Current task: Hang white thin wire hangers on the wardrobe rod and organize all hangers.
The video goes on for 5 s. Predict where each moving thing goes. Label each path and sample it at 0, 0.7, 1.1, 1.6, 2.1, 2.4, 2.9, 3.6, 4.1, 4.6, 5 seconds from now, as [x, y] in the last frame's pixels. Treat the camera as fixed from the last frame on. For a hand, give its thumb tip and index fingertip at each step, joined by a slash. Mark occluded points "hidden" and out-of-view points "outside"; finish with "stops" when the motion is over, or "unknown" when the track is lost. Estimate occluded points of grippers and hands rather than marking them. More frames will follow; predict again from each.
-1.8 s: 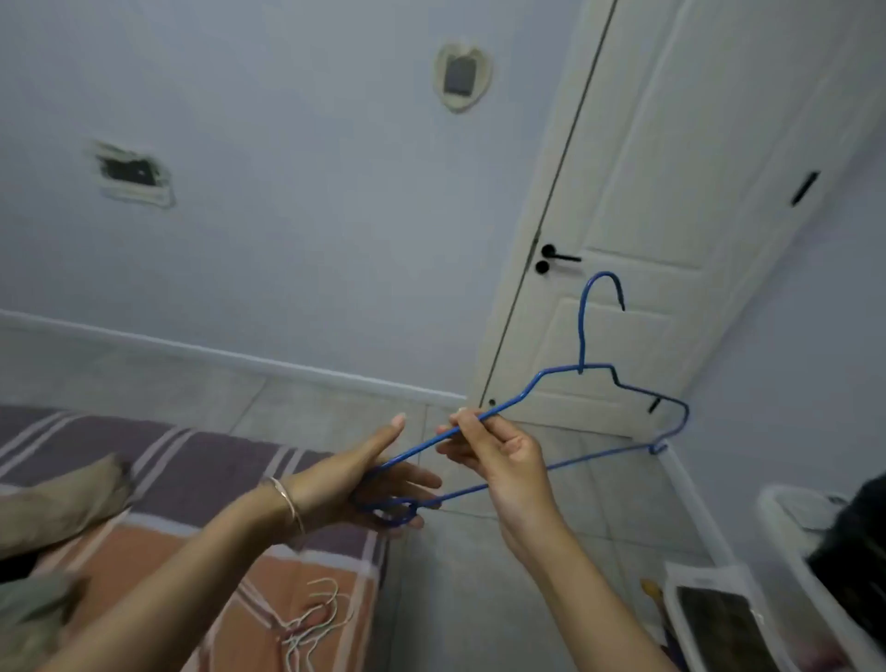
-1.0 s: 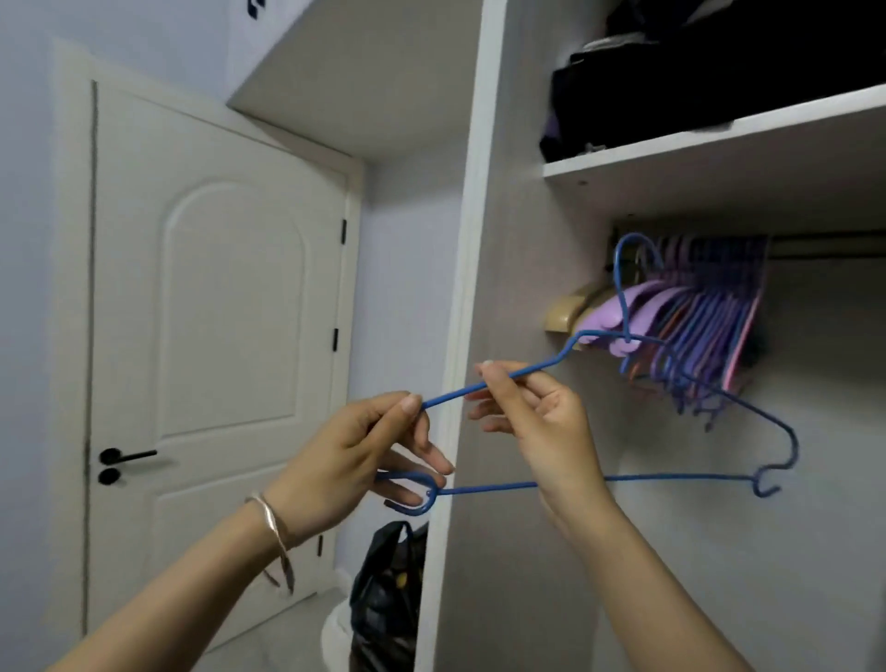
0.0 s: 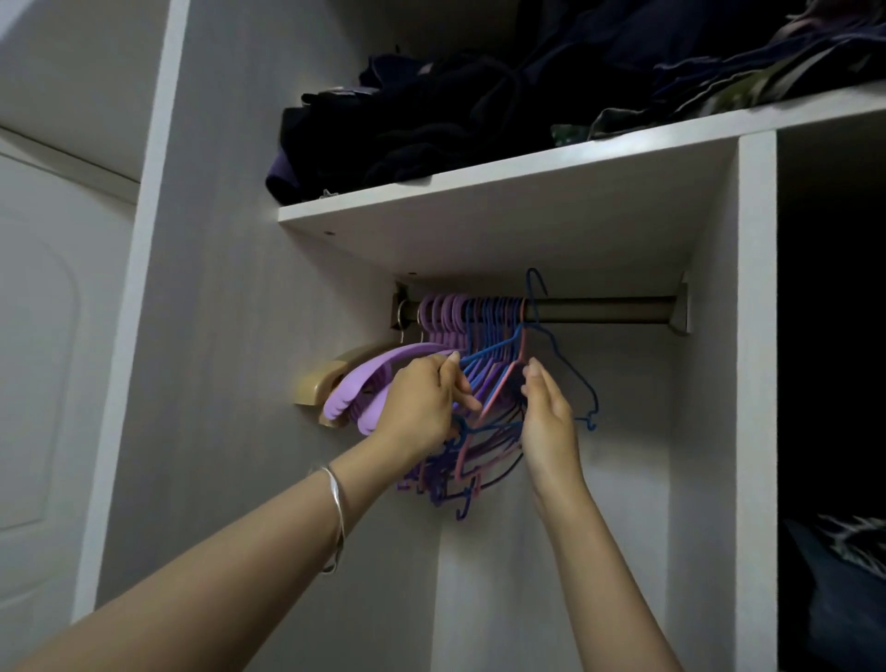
blue hanger: [526, 377] [513, 396] stops
red hanger: hidden hidden hidden hidden hidden hidden hidden hidden hidden [210, 602] [508, 423]
left hand: [457, 350]/[467, 387] [414, 397]/[438, 416] [56, 422]/[127, 424] unknown
right hand: [532, 364]/[530, 350] [529, 399]/[531, 375] [307, 406]/[334, 370] unknown

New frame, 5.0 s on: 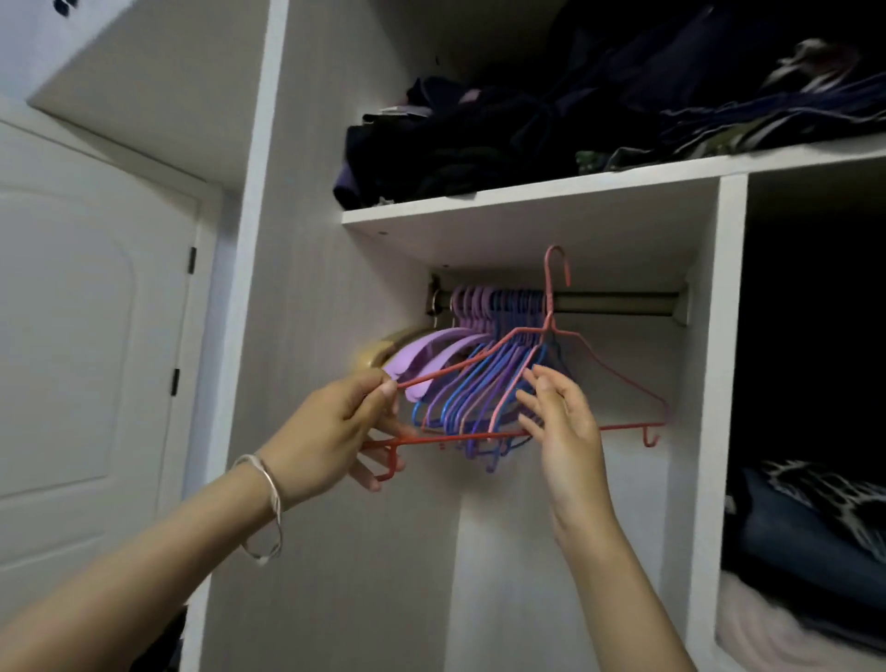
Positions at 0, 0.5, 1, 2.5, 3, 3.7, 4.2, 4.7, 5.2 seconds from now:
red hanger: [540, 384] [574, 357] [582, 356] [536, 388] stops
left hand: [392, 380]/[398, 404] [498, 343]/[497, 363] [509, 359]/[510, 376] [229, 485]/[262, 485] unknown
right hand: [535, 380]/[527, 366] [581, 399]/[573, 382] [605, 414]/[596, 397] [367, 466]/[362, 443] unknown

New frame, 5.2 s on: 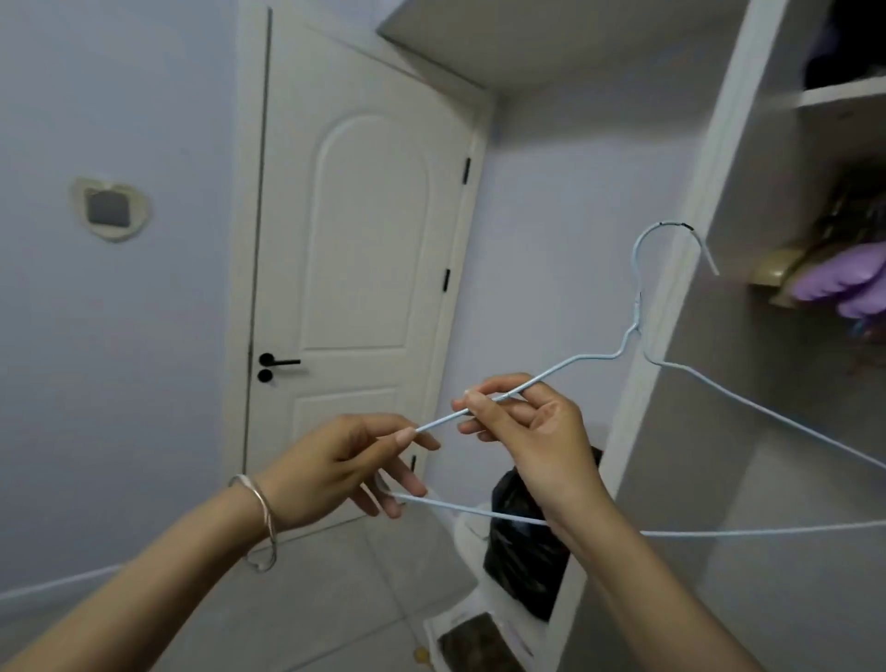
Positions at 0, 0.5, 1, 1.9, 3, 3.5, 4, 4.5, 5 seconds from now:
white wire hanger: [637, 441] outside outside outside hidden hidden hidden hidden hidden
white wire hanger: outside outside outside outside outside outside outside outside [243, 546]
left hand: [416, 432]/[439, 447] [885, 333]/outside outside outside [442, 389]/[428, 365] outside outside outside outside
right hand: [467, 395]/[473, 396] outside outside outside [507, 365]/[511, 332] outside outside outside [87, 650]/[93, 646]

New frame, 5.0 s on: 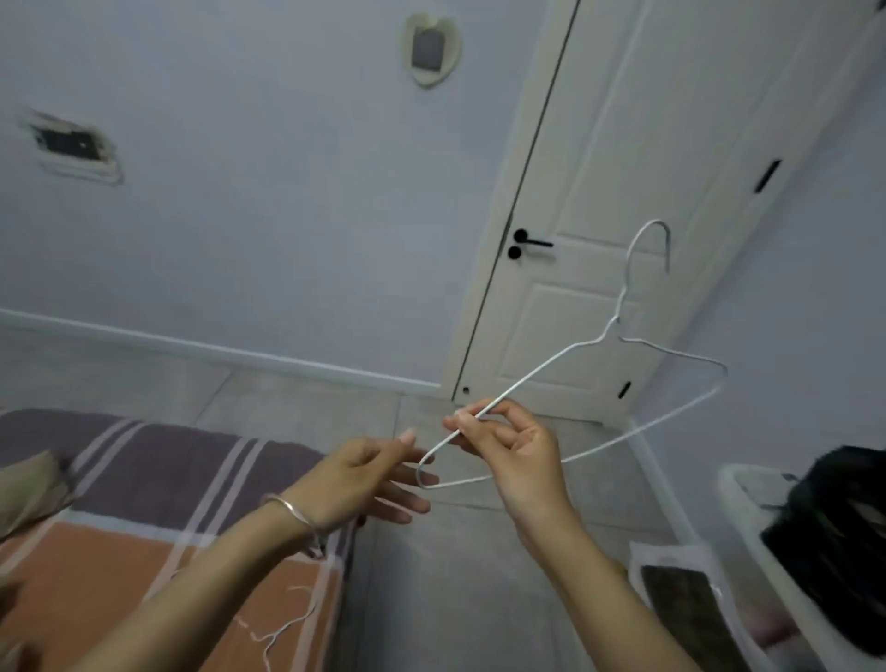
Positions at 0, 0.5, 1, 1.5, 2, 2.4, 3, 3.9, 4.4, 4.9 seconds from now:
white wire hanger: [242, 640] [242, 640] [242, 640] [242, 640] [242, 640] [242, 640] [242, 640] [242, 640] outside [347, 493]

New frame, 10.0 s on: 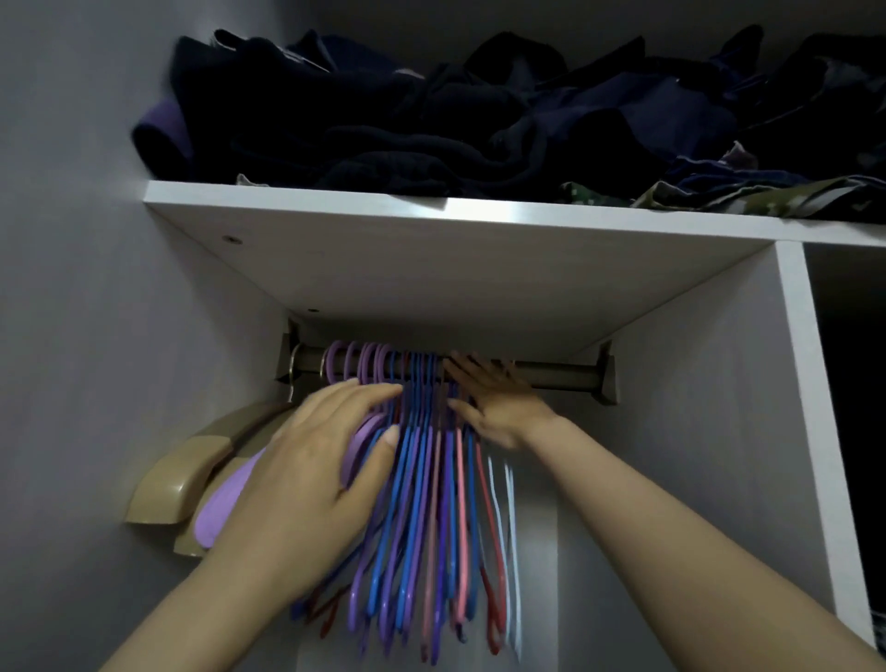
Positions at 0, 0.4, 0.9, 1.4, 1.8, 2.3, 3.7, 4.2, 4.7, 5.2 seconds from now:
blue hanger: [472, 513] [521, 523] [522, 522] [523, 521] [523, 520] hidden [524, 523] [504, 521] [486, 520] [438, 522]
red hanger: [489, 533] [546, 535] [542, 574] [559, 545] [544, 538] [551, 606] [543, 546] [523, 541] [505, 537] [445, 536]
white wire hanger: [498, 533] [498, 533] [498, 533] [498, 533] [498, 533] [498, 533] hidden hidden [497, 527] [429, 529]
white wire hanger: [508, 538] [508, 538] [508, 538] [508, 538] [508, 538] [508, 538] hidden hidden [511, 529] [435, 532]
white wire hanger: [515, 540] [515, 540] [515, 540] [515, 540] [515, 540] [515, 540] hidden hidden [524, 532] [440, 537]
bunch of wide lilac hangers: [284, 478] [321, 480] [346, 480] [355, 483] [347, 497] [321, 510] [342, 507] [348, 477] [355, 478] [328, 488]
bunch of thin blue and purple hangers: [415, 520] [445, 532] [456, 531] [476, 521] [461, 535] [456, 557] [454, 532] [458, 521] [427, 530] [369, 528]
left hand: [398, 433]/[409, 381] [327, 435]/[346, 401] [327, 437]/[350, 402] [340, 443]/[350, 410] [419, 441]/[402, 443] [409, 463]/[388, 464] [365, 415]/[371, 402] [328, 399]/[350, 397] [345, 423]/[355, 407] [323, 438]/[330, 418]
right hand: [450, 399]/[446, 358] [420, 400]/[420, 358] [396, 366]/[414, 349] [413, 361]/[417, 346] [408, 438]/[431, 431] [402, 454]/[428, 468] [393, 405]/[387, 362] [373, 364]/[372, 331] [456, 451]/[513, 424] [391, 450]/[429, 419]

